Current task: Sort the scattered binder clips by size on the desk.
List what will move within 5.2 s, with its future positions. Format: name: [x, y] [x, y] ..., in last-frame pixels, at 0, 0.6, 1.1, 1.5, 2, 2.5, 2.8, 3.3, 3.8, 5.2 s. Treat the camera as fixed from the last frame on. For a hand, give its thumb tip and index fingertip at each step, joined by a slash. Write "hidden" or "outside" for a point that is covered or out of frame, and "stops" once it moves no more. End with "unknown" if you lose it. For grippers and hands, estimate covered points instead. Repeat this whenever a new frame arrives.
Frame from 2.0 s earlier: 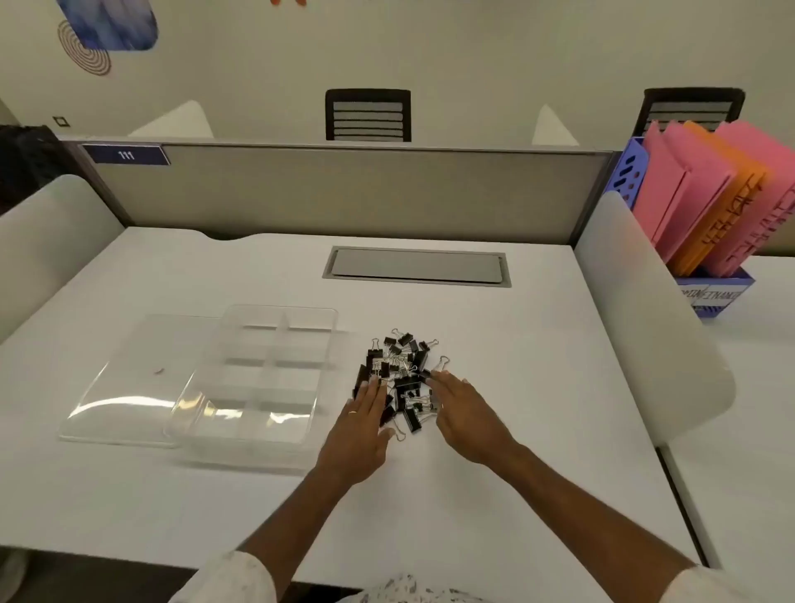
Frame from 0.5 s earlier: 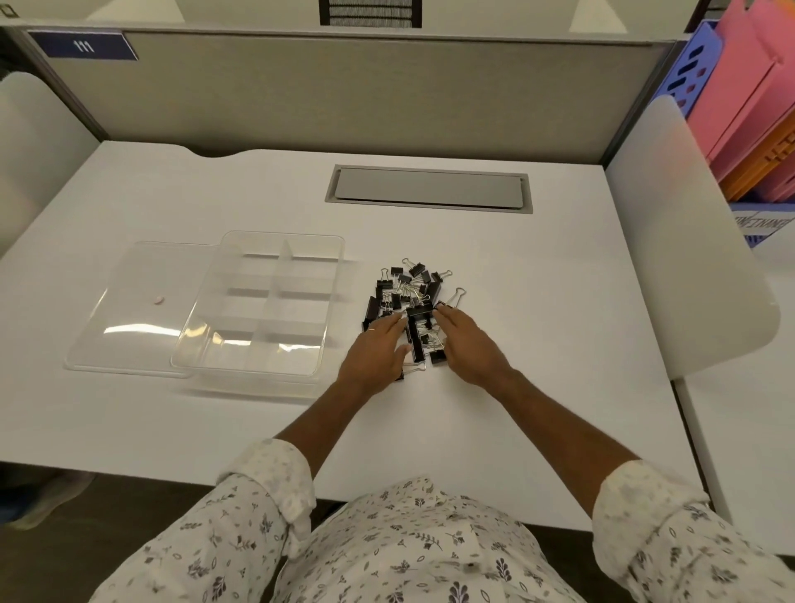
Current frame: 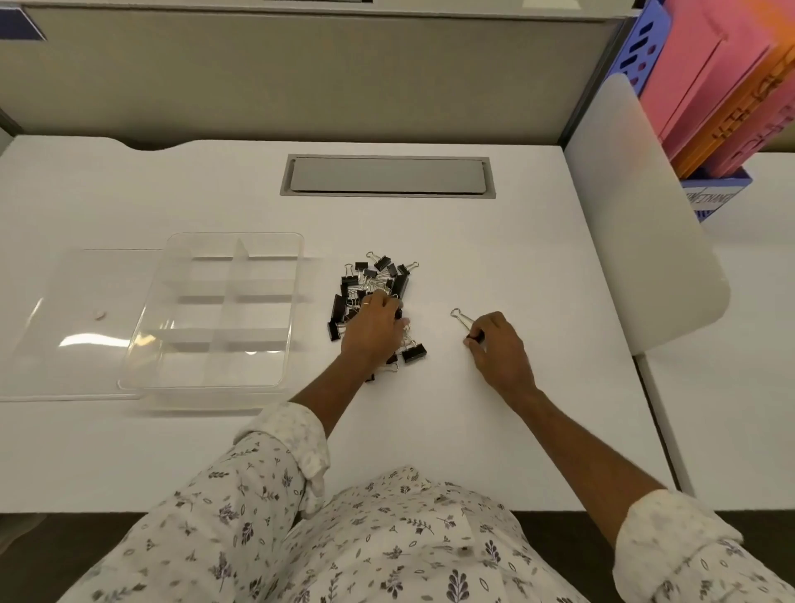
large black binder clip: [477, 336] [483, 345] [523, 365] [523, 375] [516, 370] stops
large black binder clip: [397, 312] [400, 319] [473, 361] [471, 367] stops
large black binder clip: hidden hidden [357, 322] [357, 322] [356, 324] [356, 325] [356, 319] [370, 312] [369, 322] [467, 336]
large black binder clip: [399, 285] [399, 285] [399, 285] [399, 285] [399, 285] [410, 295] [436, 307] [434, 299] [438, 313] [515, 333]
left hand: [402, 321]/[395, 309] [406, 320]/[404, 310] [480, 379]/[480, 329] [476, 370]/[462, 327] [379, 333]/[368, 308] [364, 337]/[350, 312] [362, 327]/[351, 304] [379, 312]/[369, 296] [381, 326]/[366, 304] [468, 366]/[459, 338]
right hand: [471, 341]/[475, 341] [469, 351]/[480, 340] [508, 373]/[515, 355] [501, 373]/[508, 351] [431, 329]/[431, 300] [415, 316]/[414, 300] [430, 318]/[433, 304] [438, 296]/[430, 300] [433, 302]/[428, 305] [536, 349]/[505, 331]

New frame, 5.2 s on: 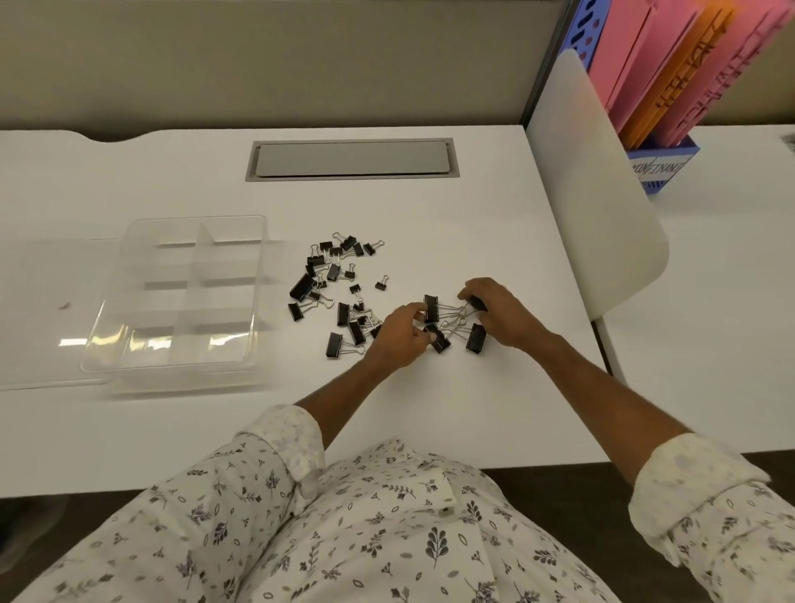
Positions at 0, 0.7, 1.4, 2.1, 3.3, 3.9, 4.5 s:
large black binder clip: [302, 287] [312, 283] [304, 280] [374, 286] [452, 297] stops
medium-large black binder clip: [380, 330] [380, 330] [380, 330] [380, 330] hidden [362, 333] [389, 356]
left hand: [432, 336]/[424, 310] [303, 308]/[308, 273] [304, 288]/[307, 271] [371, 303]/[370, 274] [408, 336]/[410, 315] [323, 361]/[328, 338] [340, 373]/[336, 353]
right hand: [497, 317]/[468, 302] [379, 329]/[367, 309] [346, 327]/[342, 312] [402, 276]/[409, 273] [452, 323]/[451, 321] [366, 342]/[363, 336] [387, 371]/[381, 356]

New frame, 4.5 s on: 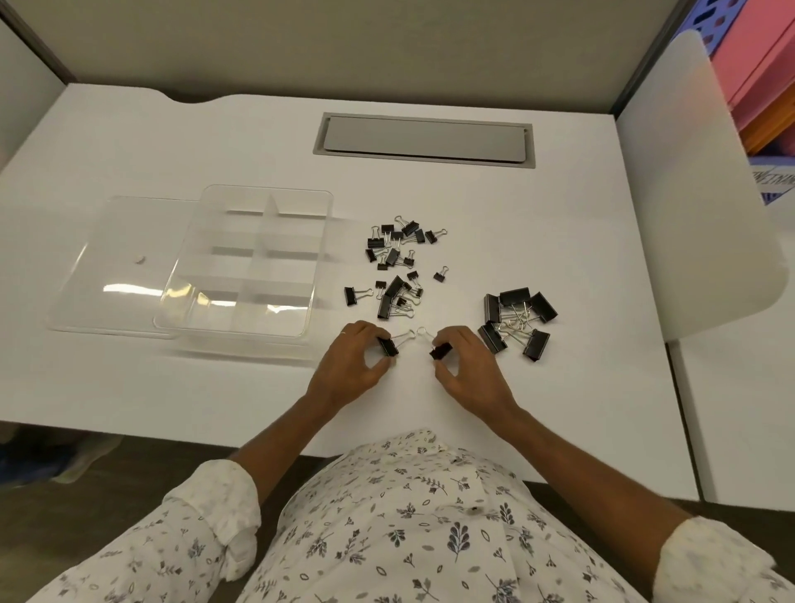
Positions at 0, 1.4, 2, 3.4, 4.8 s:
medium-large black binder clip: [388, 346] [403, 375] stops
medium-large black binder clip: [441, 351] [446, 379] stops
medium-large black binder clip: [385, 307] [375, 317] [369, 306] [408, 350] [408, 350]
medium-large black binder clip: [394, 288] hidden [395, 277] [444, 339] [444, 340]
medium black binder clip: [350, 296] [350, 296] [350, 296] [350, 296] [370, 292]
left hand: [391, 361]/[389, 340] [385, 329]/[378, 309] [379, 322]/[373, 303] [397, 349]/[407, 328] [379, 297]/[362, 270]
right hand: [440, 366]/[436, 350] [400, 298]/[384, 274] [399, 292]/[394, 275] [442, 346]/[444, 325] [389, 266]/[393, 256]

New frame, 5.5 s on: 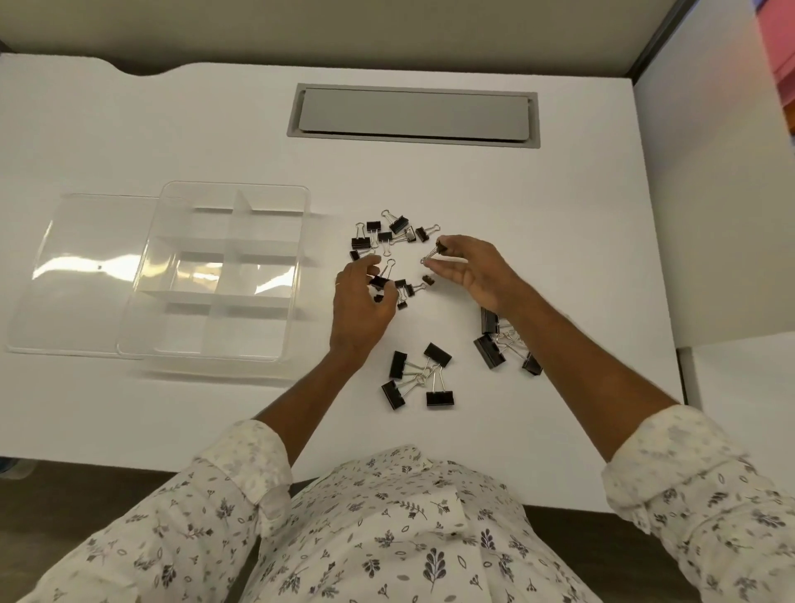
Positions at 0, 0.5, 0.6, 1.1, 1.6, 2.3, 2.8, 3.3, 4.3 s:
medium black binder clip: [379, 282] [417, 273] [441, 264] [475, 266] stops
medium black binder clip: [441, 247] [474, 243] [497, 247] [511, 262] stops
medium black binder clip: [360, 242] [360, 242] [360, 242] [360, 242] [362, 242] [357, 250] [354, 240] [452, 239] hidden
medium black binder clip: [399, 224] [399, 224] [399, 224] [399, 224] [399, 224] [398, 235] [406, 238] [508, 241] hidden
small black binder clip: [421, 234] [421, 234] [421, 234] [421, 234] [421, 234] hidden hidden hidden [462, 243]
left hand: [390, 284]/[378, 260] [429, 280]/[419, 250] [449, 274]/[442, 243] [472, 276]/[464, 247] [360, 250]/[359, 231] [372, 252]/[357, 249] [362, 244]/[359, 231] [449, 249]/[459, 217] [394, 252]/[407, 225]
right hand: [440, 242]/[437, 247] [477, 249]/[480, 241] [496, 258]/[501, 242] [506, 279]/[511, 254] [447, 247]/[436, 227] [394, 244]/[400, 236] [399, 247]/[399, 233] [507, 254]/[505, 231] [472, 256]/[451, 245]

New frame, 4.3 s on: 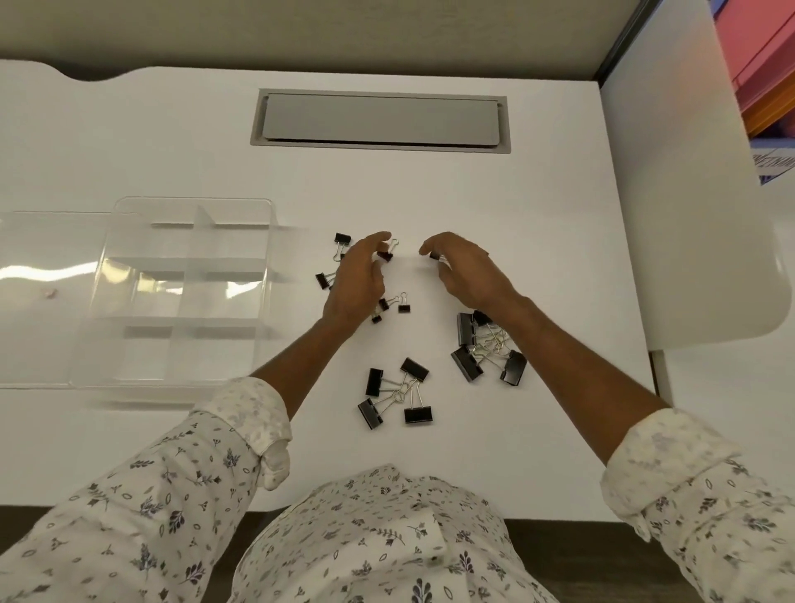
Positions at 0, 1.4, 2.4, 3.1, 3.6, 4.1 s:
small black binder clip: [435, 255] hidden [388, 241] stops
small black binder clip: [322, 281] hidden [323, 306] [334, 262] stops
small black binder clip: [385, 255] [372, 270] [372, 258] stops
tiny black binder clip: [404, 308] hidden [387, 306] [384, 320] [393, 307] [396, 303]
left hand: [366, 266]/[378, 238] [346, 314]/[355, 305] [313, 315]/[319, 285] [319, 268]/[321, 248] [332, 330]/[338, 321] [322, 353]/[337, 346]
right hand: [446, 268]/[424, 257] [373, 276]/[367, 268] [393, 284]/[393, 284] [406, 327]/[404, 321] [394, 314]/[389, 302] [369, 344]/[361, 339]

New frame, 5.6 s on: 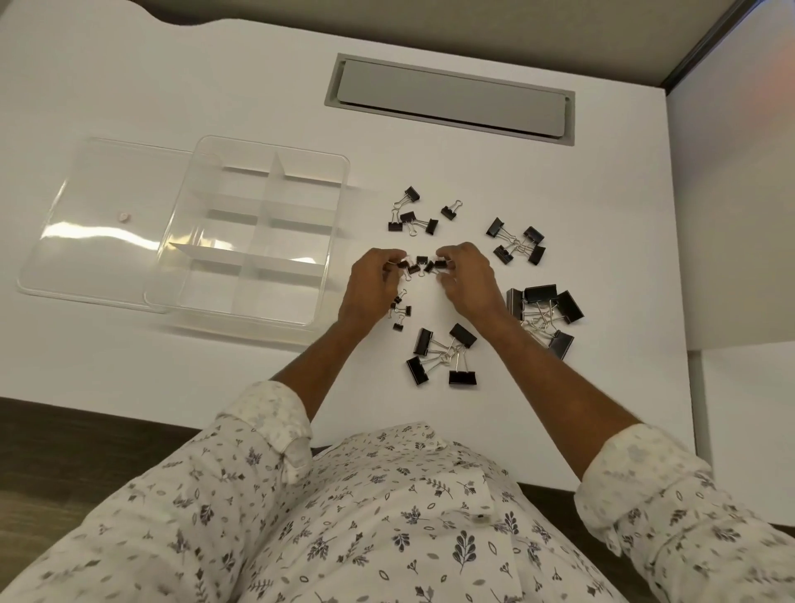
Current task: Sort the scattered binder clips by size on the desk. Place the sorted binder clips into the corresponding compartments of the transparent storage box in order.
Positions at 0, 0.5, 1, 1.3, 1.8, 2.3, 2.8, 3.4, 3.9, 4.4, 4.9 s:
medium-large black binder clip: [417, 370] [417, 370] [417, 372] [417, 378] [368, 353] [270, 291] stops
medium-large black binder clip: [462, 378] [462, 378] [462, 378] [464, 384] [428, 361] [307, 300] [300, 306] stops
medium-large black binder clip: [424, 342] [424, 342] [424, 342] [424, 342] [424, 342] [424, 342] [424, 342] [419, 346] [413, 357] [309, 318] [247, 304]
medium-large black binder clip: [462, 336] [462, 336] [462, 336] [462, 336] [462, 336] [462, 336] [462, 336] [463, 347] [464, 358] [367, 313] [272, 307]
left hand: [391, 267]/[398, 253] [385, 308]/[394, 298] [437, 388]/[427, 359] [432, 393]/[427, 368] [373, 365]/[366, 348] [261, 303]/[258, 290] [264, 310]/[272, 295] [406, 363]/[416, 328] [415, 371]/[417, 342] [314, 332]/[303, 303] [260, 307]/[245, 272]
right hand: [445, 276]/[442, 254] [472, 314]/[466, 299] [455, 393]/[460, 373] [452, 394]/[461, 382] [411, 370]/[417, 349] [277, 312]/[284, 294] [324, 314]/[323, 297] [480, 371]/[458, 326] [465, 371]/[460, 347] [359, 328]/[366, 302] [309, 304]/[318, 281]

